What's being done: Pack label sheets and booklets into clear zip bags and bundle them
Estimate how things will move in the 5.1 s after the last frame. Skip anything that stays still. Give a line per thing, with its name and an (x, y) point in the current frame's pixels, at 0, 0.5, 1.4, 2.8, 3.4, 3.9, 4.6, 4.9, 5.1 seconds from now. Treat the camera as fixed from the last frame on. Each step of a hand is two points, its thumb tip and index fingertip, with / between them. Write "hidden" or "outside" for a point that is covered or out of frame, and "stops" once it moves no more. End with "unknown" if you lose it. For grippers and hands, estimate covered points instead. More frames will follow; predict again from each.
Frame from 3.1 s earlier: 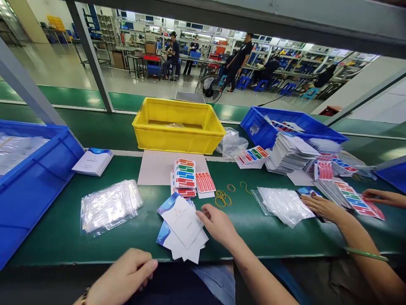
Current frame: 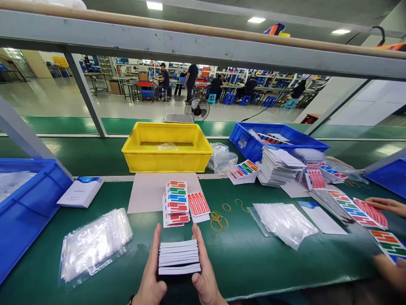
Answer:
stack of white and blue booklets: (179, 258) (179, 257) (169, 271) (163, 287) (162, 289) (162, 288) (163, 284) (157, 289) (158, 290)
left hand: (162, 280)/(157, 229) (173, 272)/(163, 234) (164, 266)/(169, 251) (143, 261)/(163, 260) (143, 263)/(161, 259) (143, 265)/(156, 261) (141, 267)/(153, 262) (140, 268)/(152, 265) (142, 268)/(156, 261)
right hand: (196, 279)/(197, 228) (184, 274)/(189, 233) (176, 287)/(178, 259) (177, 270)/(190, 294) (175, 271)/(191, 294) (178, 261)/(190, 288) (190, 252)/(183, 244) (187, 254)/(181, 251) (172, 267)/(181, 288)

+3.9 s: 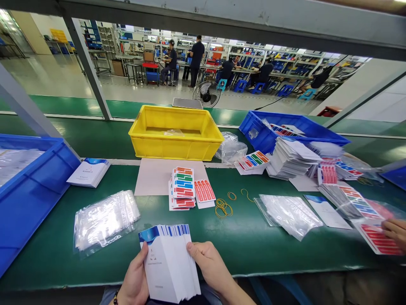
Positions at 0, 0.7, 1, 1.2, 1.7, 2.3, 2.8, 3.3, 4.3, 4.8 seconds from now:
left hand: (151, 242)/(163, 240) (149, 244)/(160, 240) (148, 244)/(159, 243) (150, 244)/(163, 239) (150, 244)/(162, 240) (149, 243)/(161, 239) (147, 245)/(156, 243) (150, 242)/(159, 241) (151, 244)/(161, 242) (149, 244)/(157, 243)
right hand: (187, 241)/(197, 265) (198, 234)/(190, 227) (194, 236)/(188, 232) (181, 246)/(188, 264) (180, 246)/(193, 263) (184, 241)/(188, 255) (201, 229)/(204, 216) (179, 247)/(192, 263) (182, 247)/(195, 263) (200, 231)/(201, 215)

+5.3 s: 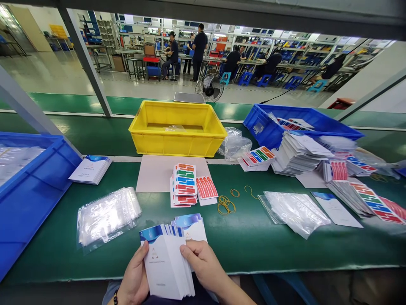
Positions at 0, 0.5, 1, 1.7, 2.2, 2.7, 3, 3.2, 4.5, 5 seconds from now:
right hand: (180, 245)/(194, 260) (180, 243)/(193, 261) (184, 240)/(192, 260) (202, 228)/(205, 211) (180, 241)/(193, 256) (183, 236)/(190, 257) (183, 235)/(188, 256) (182, 237)/(179, 244) (179, 241)/(185, 259) (182, 237)/(181, 247)

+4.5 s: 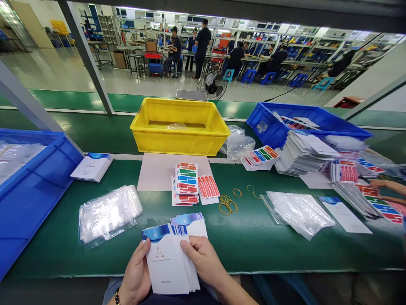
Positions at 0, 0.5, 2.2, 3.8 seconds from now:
right hand: (180, 240)/(186, 258) (183, 237)/(182, 246) (182, 235)/(184, 260) unknown

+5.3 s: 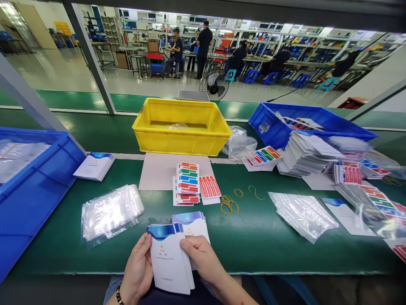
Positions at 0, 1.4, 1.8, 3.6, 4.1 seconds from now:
stack of white and blue booklets: (170, 258) (172, 263) (195, 232) (195, 232) (183, 216)
left hand: (154, 234)/(153, 236) (155, 238)/(154, 239) (145, 236)/(151, 228) unknown
right hand: (180, 239)/(186, 260) (181, 243)/(193, 261) (208, 227)/(212, 212) unknown

